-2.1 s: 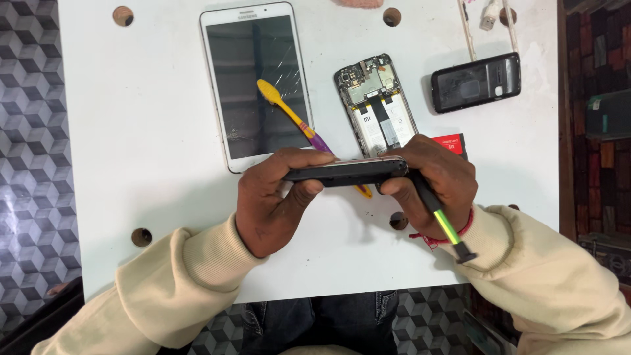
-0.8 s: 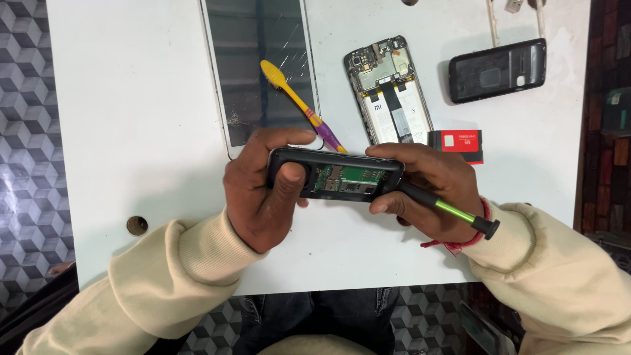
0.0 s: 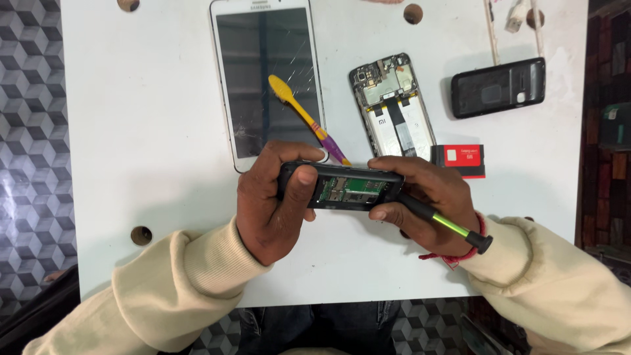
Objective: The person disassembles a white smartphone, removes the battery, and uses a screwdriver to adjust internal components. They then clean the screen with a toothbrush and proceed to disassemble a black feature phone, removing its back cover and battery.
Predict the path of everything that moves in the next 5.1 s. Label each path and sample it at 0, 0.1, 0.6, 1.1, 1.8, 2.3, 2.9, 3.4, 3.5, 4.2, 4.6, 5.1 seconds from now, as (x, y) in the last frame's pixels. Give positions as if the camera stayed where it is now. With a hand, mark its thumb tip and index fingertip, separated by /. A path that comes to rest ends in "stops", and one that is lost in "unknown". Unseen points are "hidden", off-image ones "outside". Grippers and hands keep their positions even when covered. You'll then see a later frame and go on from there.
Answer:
black feature phone: (341, 187) (341, 188) (342, 185) (337, 178) (333, 172) (330, 182) (332, 181) (337, 175) (336, 175) (339, 179) (339, 182) (316, 164)
green and black screwdriver: (436, 217) (436, 218) (432, 218) (426, 218) (407, 236) (408, 236) (411, 236) (401, 235) (399, 234) (398, 239) (402, 240) (466, 179)
left hand: (309, 171)/(315, 157) (309, 171)/(316, 158) (306, 171)/(316, 152) (304, 198)/(301, 130) (302, 183)/(295, 117) (301, 215)/(310, 129) (317, 209)/(306, 123) (303, 213)/(295, 121) (303, 213)/(298, 118) (299, 218)/(308, 117) (305, 221)/(311, 119) (313, 174)/(274, 106)
right hand: (376, 217)/(377, 162) (374, 219)/(378, 164) (371, 219)/(376, 165) (368, 227)/(371, 158) (358, 242)/(359, 160) (357, 239)/(357, 168) (361, 237)/(358, 169) (359, 239)/(358, 167) (358, 238)/(358, 171) (355, 244)/(349, 187) (359, 239)/(356, 194) (438, 136)/(437, 116)

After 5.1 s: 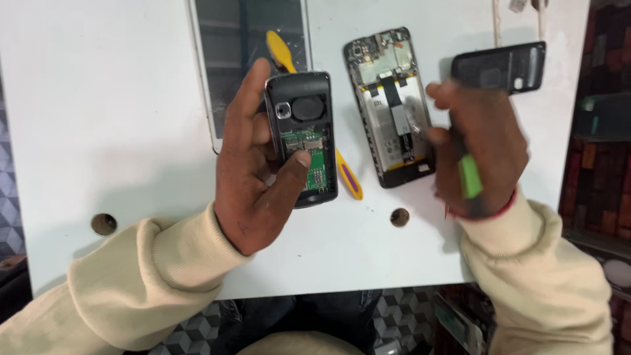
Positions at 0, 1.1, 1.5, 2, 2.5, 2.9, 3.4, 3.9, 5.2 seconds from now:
black feature phone: (304, 138) (303, 125) (315, 124) (335, 152) (337, 164) (340, 166) (339, 155) (341, 162) (351, 162)
green and black screwdriver: (464, 161) (417, 54) stops
red and black battery: hidden (447, 141) (439, 136) (357, 168) (352, 181) (351, 182) (341, 174) (339, 178) (344, 182)
left hand: (299, 150)/(256, 66) (302, 161)/(255, 56) (316, 167)/(264, 54) (314, 188)/(313, 78) (303, 187)/(320, 99) (323, 198)/(331, 105) (312, 196)/(323, 90) (308, 204)/(331, 96) (310, 198)/(335, 106)
right hand: (436, 114)/(440, 90) (427, 171)/(436, 120) (419, 161)/(444, 105) (349, 189)/(328, 181) (367, 180)/(337, 175) (361, 190)/(334, 178) (355, 207)/(349, 168) (346, 207)/(352, 166) (339, 220)/(343, 177)

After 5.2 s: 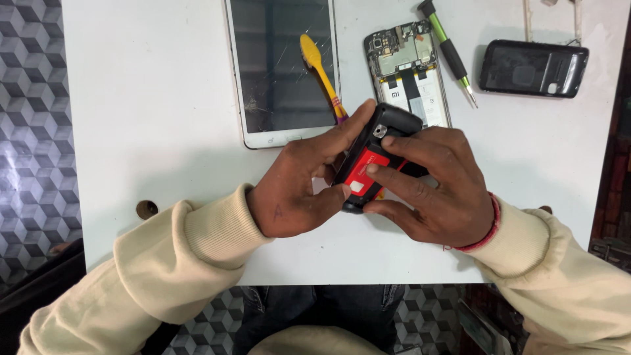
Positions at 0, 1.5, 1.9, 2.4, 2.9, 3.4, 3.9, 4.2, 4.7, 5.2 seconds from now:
black feature phone: (377, 156) (369, 149) (396, 183) (394, 188) (392, 194) (388, 177) (390, 194) (388, 176) (366, 144) (371, 148)
left hand: (335, 190)/(362, 100) (355, 174)/(343, 101) (373, 198)/(377, 157) (378, 206)/(382, 166) (377, 206)/(380, 169) (364, 201)/(378, 156) (361, 205)/(379, 177) (368, 196)/(371, 154) (352, 167)/(342, 114) (346, 163)/(349, 119)
right hand: (362, 214)/(368, 170) (361, 225)/(381, 180) (389, 215)/(398, 142) (384, 204)/(388, 160) (387, 212)/(388, 166) (395, 197)/(389, 155) (393, 205)/(385, 181) (391, 199)/(382, 155) (356, 199)/(379, 150) (362, 203)/(395, 169)

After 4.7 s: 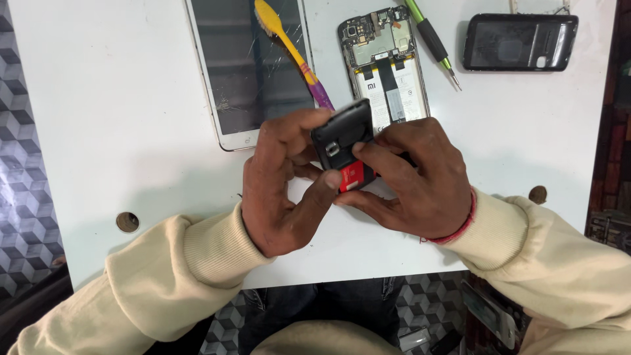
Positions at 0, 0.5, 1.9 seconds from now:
left hand: (333, 169)/(317, 115) (327, 166)/(326, 120) (320, 152)/(311, 103)
right hand: (341, 201)/(361, 151) (348, 204)/(379, 168) (372, 182)/(393, 138)

